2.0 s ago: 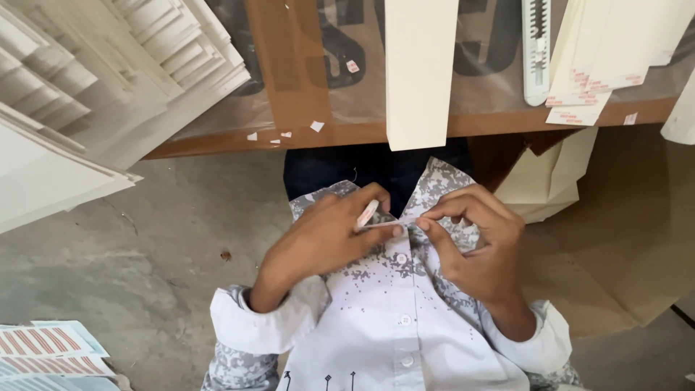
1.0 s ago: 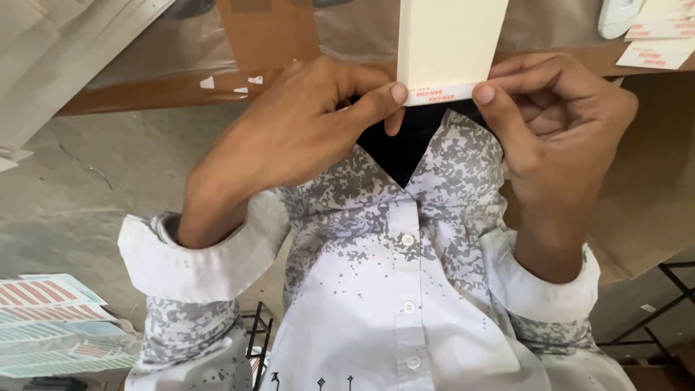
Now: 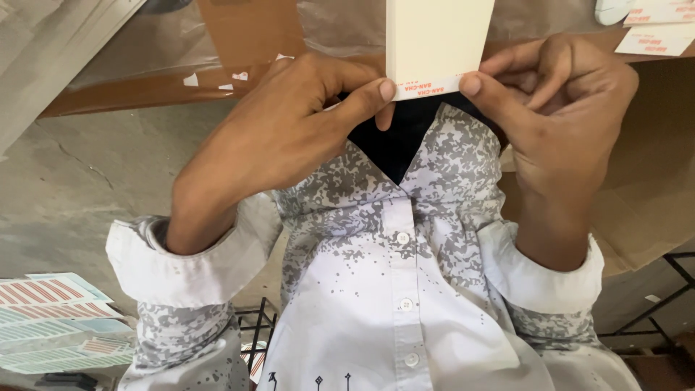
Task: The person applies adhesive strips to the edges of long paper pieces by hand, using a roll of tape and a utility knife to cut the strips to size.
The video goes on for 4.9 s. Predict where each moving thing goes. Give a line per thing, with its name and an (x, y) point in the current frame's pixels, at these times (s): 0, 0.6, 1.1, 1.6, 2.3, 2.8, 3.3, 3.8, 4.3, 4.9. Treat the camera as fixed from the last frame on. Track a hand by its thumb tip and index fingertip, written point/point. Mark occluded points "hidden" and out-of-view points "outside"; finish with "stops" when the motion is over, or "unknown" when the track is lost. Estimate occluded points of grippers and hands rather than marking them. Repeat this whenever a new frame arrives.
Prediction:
roll of white adhesive tape: (332, 104) hidden hidden (331, 146) (331, 131) (343, 130) (323, 115) (359, 111) (349, 124) (358, 131)
long cream paper strip: (438, 46) (434, 39) (439, 17) outside outside outside hidden hidden hidden hidden
stack of cream paper strips: (434, 48) (434, 48) (434, 48) (434, 48) (434, 48) (434, 48) (434, 48) outside outside (430, 14)
left hand: (388, 86)/(369, 126) (383, 79)/(368, 124) (387, 83)/(385, 101) (357, 167)/(371, 158) (363, 150)/(380, 141) (352, 142)/(374, 148) (313, 109)/(347, 98) (351, 91)/(378, 67) (359, 100)/(381, 72) (383, 162)/(407, 132)
right hand: (473, 72)/(528, 103) (445, 105)/(435, 76) (428, 114)/(401, 84) (432, 104)/(448, 61) (388, 39)/outside outside (529, 65)/outside (403, 120)/(463, 43) (414, 106)/(461, 61) (402, 156)/(416, 139)

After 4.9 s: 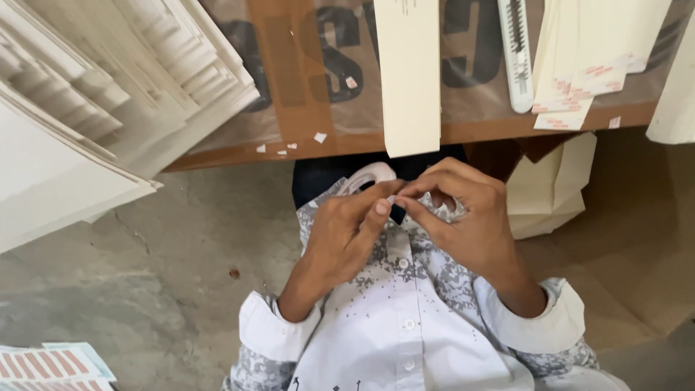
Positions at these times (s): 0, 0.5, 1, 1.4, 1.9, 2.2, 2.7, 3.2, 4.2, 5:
roll of white adhesive tape: (369, 182) (355, 203) hidden hidden hidden hidden hidden hidden (347, 184) (359, 183)
long cream paper strip: (409, 74) (409, 74) (410, 115) (413, 115) (411, 116) (412, 116) (409, 116) (409, 117) outside outside
left hand: (387, 200)/(402, 184) (384, 199)/(391, 197) (385, 160)/(382, 182) (386, 158)/(379, 178) (385, 156)/(380, 172) (384, 156)/(381, 174) (382, 155)/(379, 169) (380, 153)/(377, 162) (353, 190)/(368, 186) (363, 187)/(379, 187)
right hand: (400, 199)/(408, 188) (443, 182)/(444, 177) (438, 148)/(444, 153) (442, 149)/(446, 146) (438, 147)/(445, 150) (439, 143)/(470, 164) (429, 165)/(424, 150) (417, 166)/(392, 148) (387, 131)/(448, 65) (536, 90)/(526, 87)

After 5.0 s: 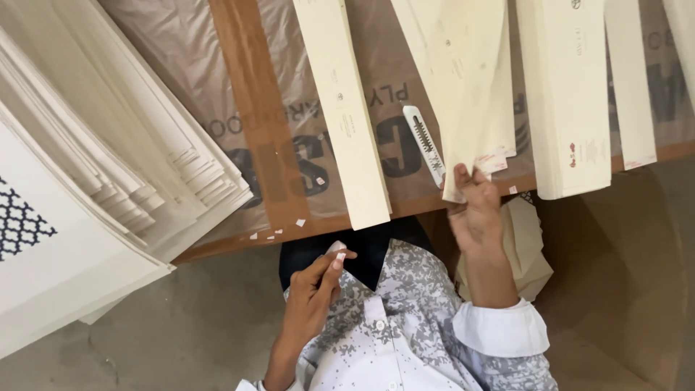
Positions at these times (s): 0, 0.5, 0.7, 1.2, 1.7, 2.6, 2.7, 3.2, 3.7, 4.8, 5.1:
roll of white adhesive tape: (336, 255) (336, 254) (336, 254) (318, 255) (332, 242) (346, 289) (347, 273) (336, 245) (332, 239) hidden hidden
long cream paper strip: (469, 87) (389, 121) (385, 119) (457, 171) stops
long cream paper strip: hidden (357, 129) (349, 133) (349, 133) (351, 138) (366, 177) (366, 177) (375, 193) stops
stack of cream paper strips: (344, 114) (344, 114) (344, 114) (344, 114) (348, 146) (364, 198) stops
left hand: (339, 258)/(353, 256) (342, 256)/(356, 257) (343, 257)/(356, 258) (327, 248)/(338, 240) (345, 232)/(351, 224) (366, 285)/(372, 275) (361, 277)/(368, 275) (362, 235)/(361, 244) (356, 232)/(353, 248) (354, 227)/(352, 244) (353, 229)/(355, 234)
right hand: (461, 167)/(455, 165) (386, 193)/(402, 191) (387, 186)/(402, 186) (467, 173)/(486, 152) (367, 227)/(389, 199) (397, 274)/(400, 266) (402, 268)/(404, 259) (401, 218)/(409, 217) (398, 216)/(405, 219) (390, 238)/(384, 225) (379, 235)/(361, 224)

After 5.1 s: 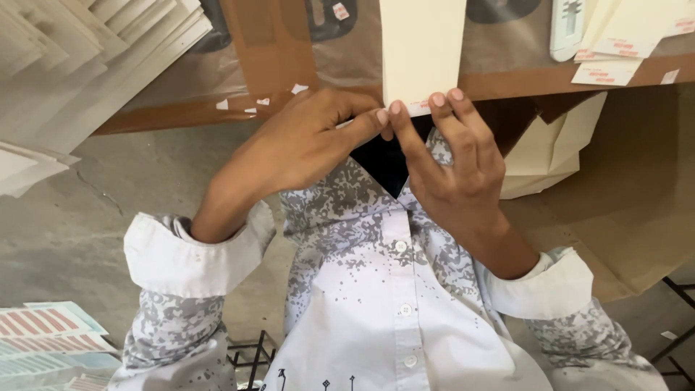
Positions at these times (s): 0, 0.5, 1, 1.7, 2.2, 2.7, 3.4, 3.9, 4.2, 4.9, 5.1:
roll of white adhesive tape: hidden (351, 171) (354, 139) (324, 152) (329, 158) (326, 168) (330, 161) (365, 175) (369, 171) (336, 145) hidden
long cream paper strip: (422, 54) (416, 34) outside outside outside outside outside outside stops
long cream paper strip: hidden hidden hidden hidden hidden outside outside outside outside outside (423, 66)
left hand: (386, 114)/(385, 123) (350, 175)/(367, 180) (396, 135)/(380, 96) (341, 147)/(338, 119) (345, 151)/(349, 130) (339, 162)/(343, 137) (339, 160)/(347, 134) (386, 191)/(383, 179) (399, 190)/(394, 178) (373, 140)/(370, 158) (378, 130)/(368, 159)
right hand: (420, 129)/(397, 107) (430, 127)/(426, 100) (447, 103)/(467, 69) (382, 110)/(417, 50) (412, 120)/(419, 88) (593, 97)/(600, 94) (612, 86)/(622, 60) (393, 168)/(398, 137) (402, 168)/(414, 153) (455, 118)/(459, 110) (452, 111)/(456, 106)

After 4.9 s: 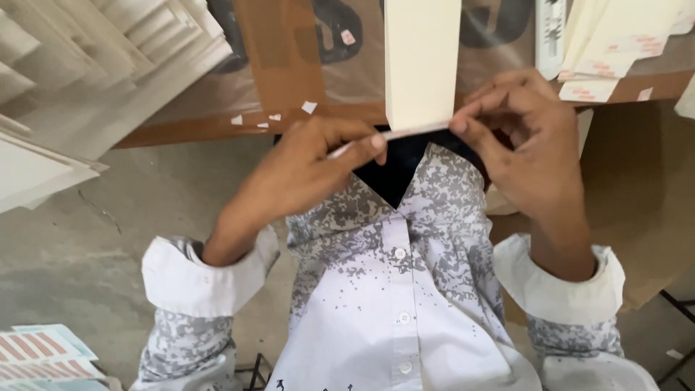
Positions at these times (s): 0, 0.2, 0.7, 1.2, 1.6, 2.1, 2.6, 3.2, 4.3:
roll of white adhesive tape: (341, 150) hidden hidden hidden hidden hidden hidden (336, 177) (350, 166)
long cream paper strip: (422, 63) (425, 75) (424, 85) (424, 87) (416, 82) (411, 76) (412, 77) (413, 45) outside
left hand: (377, 145)/(374, 163) (381, 135)/(372, 163) (376, 134)/(372, 164) (374, 130)/(374, 161) (366, 128)/(369, 154) (367, 127)/(369, 149) (366, 124)/(368, 149) (340, 203)/(357, 201) (343, 176)/(366, 181)
right hand: (456, 124)/(460, 117) (453, 118)/(457, 113) (449, 116)/(460, 112) (445, 113)/(458, 109) (454, 105)/(480, 112) (433, 133)/(419, 112) (421, 136)/(389, 114) (428, 120)/(443, 86) (601, 19)/(648, 1)

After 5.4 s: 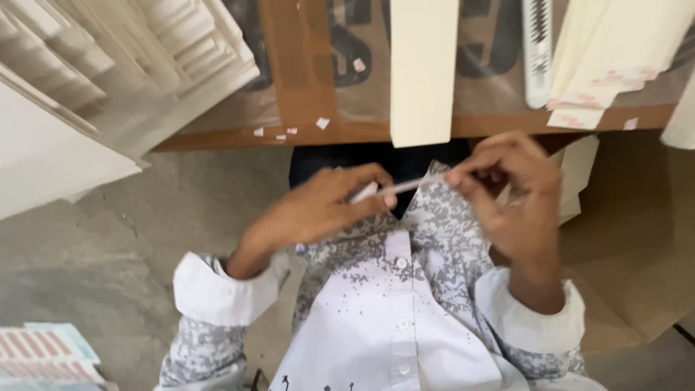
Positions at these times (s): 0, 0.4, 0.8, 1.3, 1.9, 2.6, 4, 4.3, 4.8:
roll of white adhesive tape: (364, 194) hidden hidden hidden hidden hidden (336, 192) (354, 186) (358, 178)
long cream paper strip: (424, 72) (423, 107) (422, 115) (418, 119) (413, 114) (409, 117) (532, 12) (617, 45) (617, 45)
left hand: (393, 199)/(386, 197) (389, 153)/(370, 185) (388, 149)/(370, 184) (385, 143)/(365, 180) (380, 141)/(364, 178) (378, 143)/(361, 176) (372, 196)/(372, 207) (385, 203)/(377, 203) (398, 212)/(400, 203)
right hand: (445, 177)/(451, 172) (451, 145)/(458, 146) (444, 138)/(455, 140) (440, 135)/(451, 138) (490, 124)/(498, 124) (409, 162)/(392, 137) (480, 113)/(538, 56) (551, 84)/(609, 42) (415, 191)/(425, 187)

